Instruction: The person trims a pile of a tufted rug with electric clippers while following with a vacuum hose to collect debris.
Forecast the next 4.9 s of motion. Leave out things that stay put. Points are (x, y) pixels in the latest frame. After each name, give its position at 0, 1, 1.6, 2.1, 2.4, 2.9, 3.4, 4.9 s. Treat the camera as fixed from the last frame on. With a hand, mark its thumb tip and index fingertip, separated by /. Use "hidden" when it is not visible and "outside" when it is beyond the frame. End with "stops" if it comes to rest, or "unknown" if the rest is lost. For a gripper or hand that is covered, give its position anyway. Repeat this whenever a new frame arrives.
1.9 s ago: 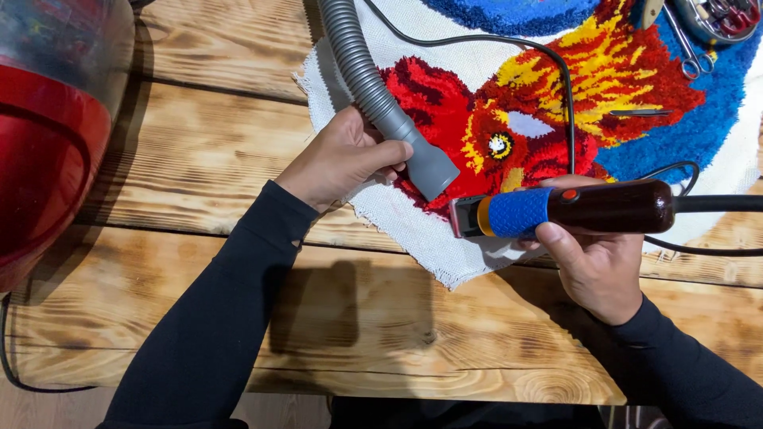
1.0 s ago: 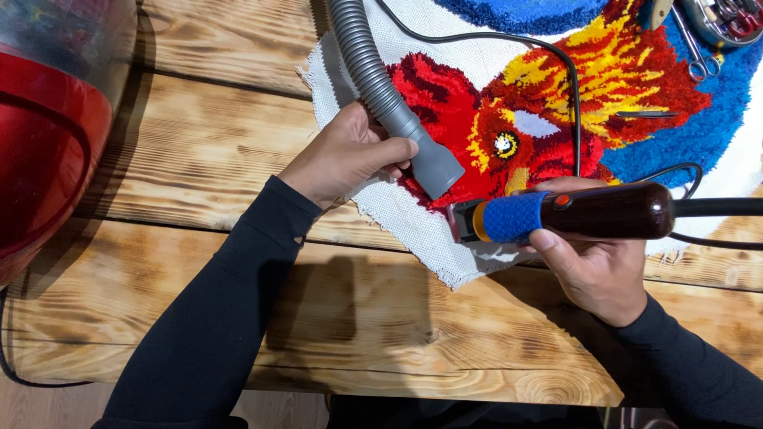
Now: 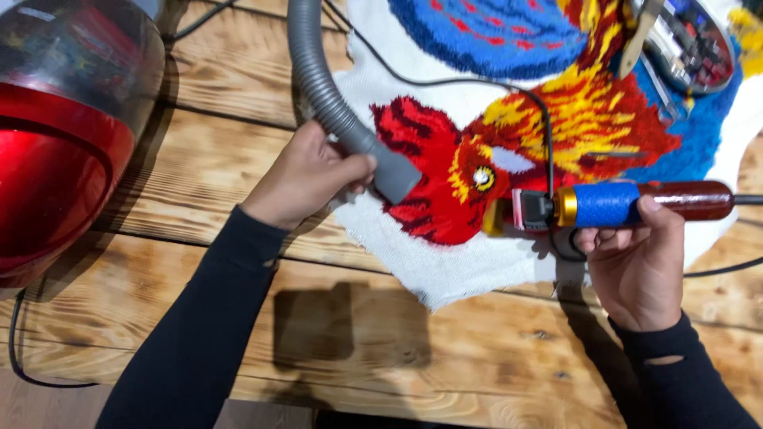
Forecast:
electric clippers with blue grip: (626, 205) (605, 164) (629, 158) (616, 155) (576, 162) (539, 192) (564, 183) (548, 194)
gray vacuum hose with nozzle: (330, 107) (367, 131) (367, 87) (338, 58) (328, 49) (342, 61) (363, 74) (368, 84)
left hand: (371, 163)/(361, 144) (401, 224)/(399, 203) (399, 177)/(397, 149) (373, 130)/(371, 92) (360, 114)/(362, 90) (367, 120)/(370, 97) (391, 137)/(395, 112) (391, 134)/(395, 110)
right hand: (651, 198)/(614, 199) (608, 151)/(579, 161) (640, 143)/(583, 133) (631, 147)/(599, 173) (592, 146)/(551, 156) (488, 204)/(516, 164) (514, 193)/(543, 158) (500, 202)/(520, 176)

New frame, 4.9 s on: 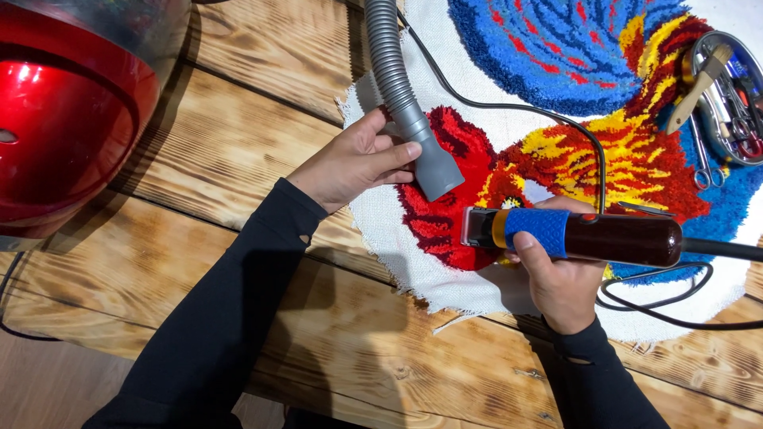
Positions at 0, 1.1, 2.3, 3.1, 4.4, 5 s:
electric clippers with blue grip: (571, 235) (561, 228) (560, 250) (548, 251) (549, 243) (545, 238)
left hand: (415, 148)/(420, 121) (408, 140)/(410, 107) (408, 142)/(407, 104) (408, 139)/(406, 103) (407, 137)/(404, 99) (403, 135)/(404, 101)
right hand: (520, 236)/(543, 210) (509, 222)/(532, 201) (507, 237)/(553, 221) (490, 239)/(541, 225) stops

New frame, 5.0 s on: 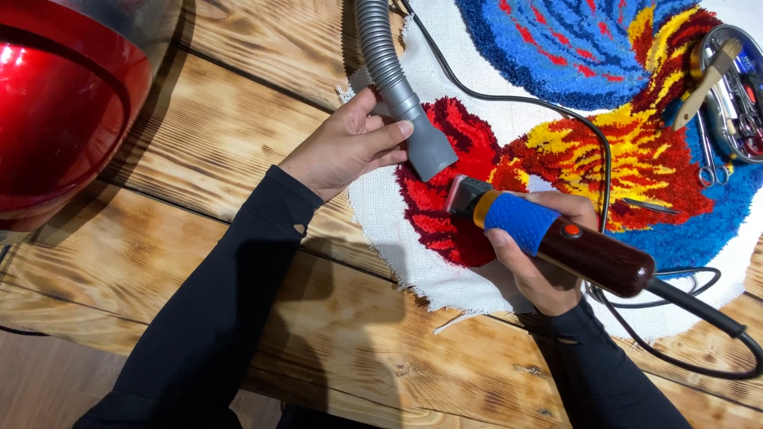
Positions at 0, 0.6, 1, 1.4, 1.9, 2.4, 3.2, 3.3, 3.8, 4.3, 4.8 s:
electric clippers with blue grip: (550, 234) (546, 231) (536, 227) (552, 229) (537, 229) (522, 228) (511, 241) (508, 242) (517, 244) (496, 244) (520, 241)
gray vacuum hose with nozzle: (389, 80) (385, 79) (382, 79) (381, 77) (379, 76) (373, 75) stops
left hand: (406, 127)/(407, 91) (398, 123)/(404, 94) (394, 121)/(398, 85) (393, 121)/(398, 94) (391, 118)/(397, 85) (384, 115)/(392, 86) stops
right hand: (493, 235)/(538, 204) (488, 234)/(528, 199) (480, 233)/(521, 196) (493, 233)/(539, 194) (479, 235)/(517, 197) (465, 235)/(507, 195) (456, 247)/(493, 207) (455, 248)/(490, 208) (461, 247)/(499, 210) (443, 245)/(480, 208) (462, 240)/(511, 206)

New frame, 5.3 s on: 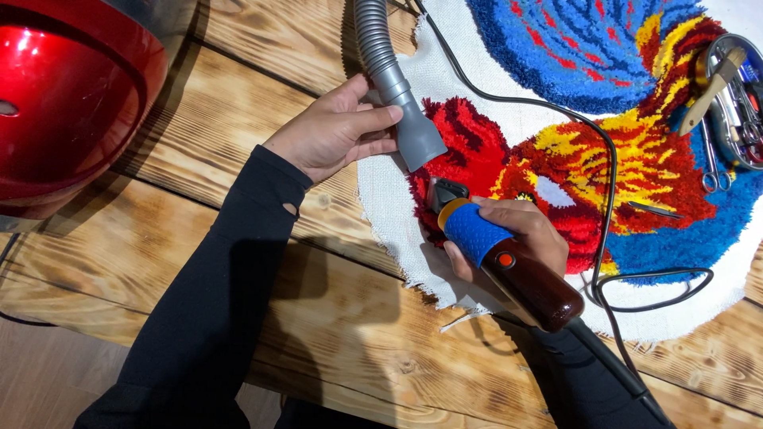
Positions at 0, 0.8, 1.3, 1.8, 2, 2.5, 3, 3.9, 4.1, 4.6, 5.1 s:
electric clippers with blue grip: (501, 249) (548, 250) (533, 247) (516, 237) (510, 233) (522, 254) (507, 242) (611, 203) (615, 206) (589, 231) (576, 243)
gray vacuum hose with nozzle: (385, 73) (386, 73) (387, 73) (387, 73) (387, 73) (385, 71) (386, 70) (410, 98) (377, 82) (416, 89) (402, 79)
left hand: (396, 114)/(403, 84) (398, 114)/(404, 84) (398, 114)/(404, 88) (398, 115)/(403, 89) (398, 115)/(403, 89) (396, 110)/(402, 84) (397, 110)/(401, 85) (421, 185)/(428, 156) (389, 154)/(398, 122) (432, 161)/(438, 135) (422, 147)/(426, 122)
right hand: (447, 243)/(490, 214) (490, 243)/(547, 217) (476, 243)/(527, 214) (462, 233)/(510, 205) (456, 229)/(504, 201) (472, 255)/(502, 212) (457, 241)/(492, 201) (614, 191)/(585, 199) (621, 197)/(590, 215) (554, 233)/(566, 209) (532, 246)/(556, 218)

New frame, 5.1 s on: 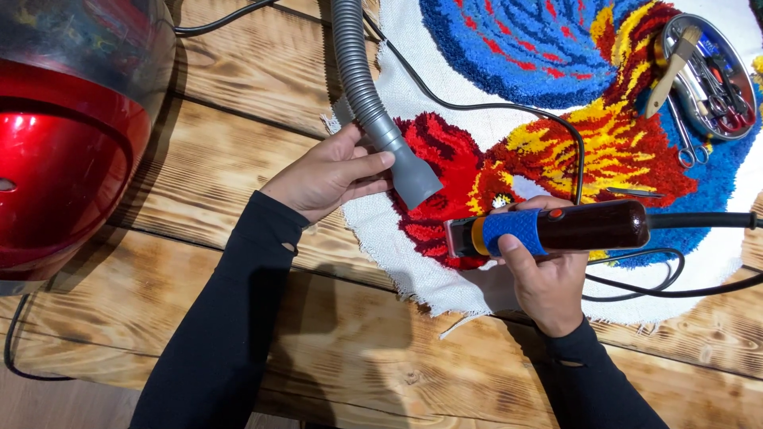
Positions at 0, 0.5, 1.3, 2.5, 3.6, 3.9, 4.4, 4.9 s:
electric clippers with blue grip: (546, 230) (552, 232) (537, 225) (546, 224) (511, 209) (499, 207) (488, 205) (548, 260)
right hand: (504, 239)/(525, 209) (508, 237)/(531, 211) (496, 231)/(515, 205) (501, 228)/(521, 206) (465, 220)/(486, 195) (452, 219)/(473, 194) (443, 222)/(467, 190) (498, 258)/(539, 228)

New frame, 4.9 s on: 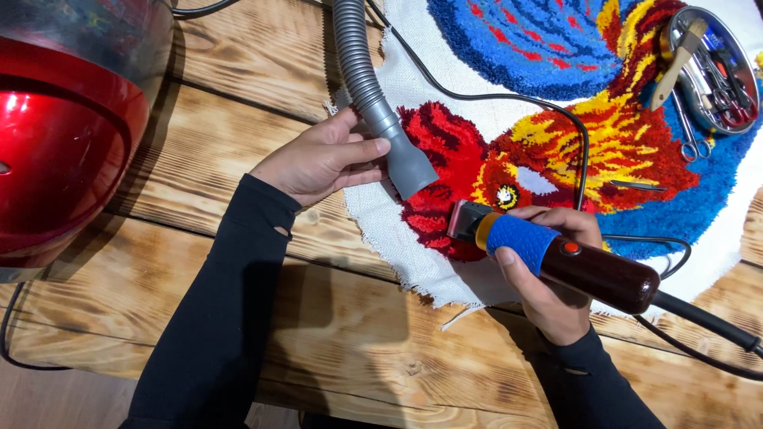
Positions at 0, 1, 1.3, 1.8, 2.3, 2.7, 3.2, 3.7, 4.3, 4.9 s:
electric clippers with blue grip: (552, 254) (528, 241) (539, 245) (519, 242) (521, 252) (508, 252) (498, 273) (472, 286) (487, 296) (462, 291)
right hand: (501, 252)/(543, 221) (476, 243)/(517, 210) (487, 246)/(527, 212) (467, 246)/(506, 211) (468, 255)/(509, 218) (457, 254)/(497, 217) (449, 271)/(480, 236) (424, 275)/(462, 247) (438, 289)/(482, 259) (423, 280)/(466, 257)

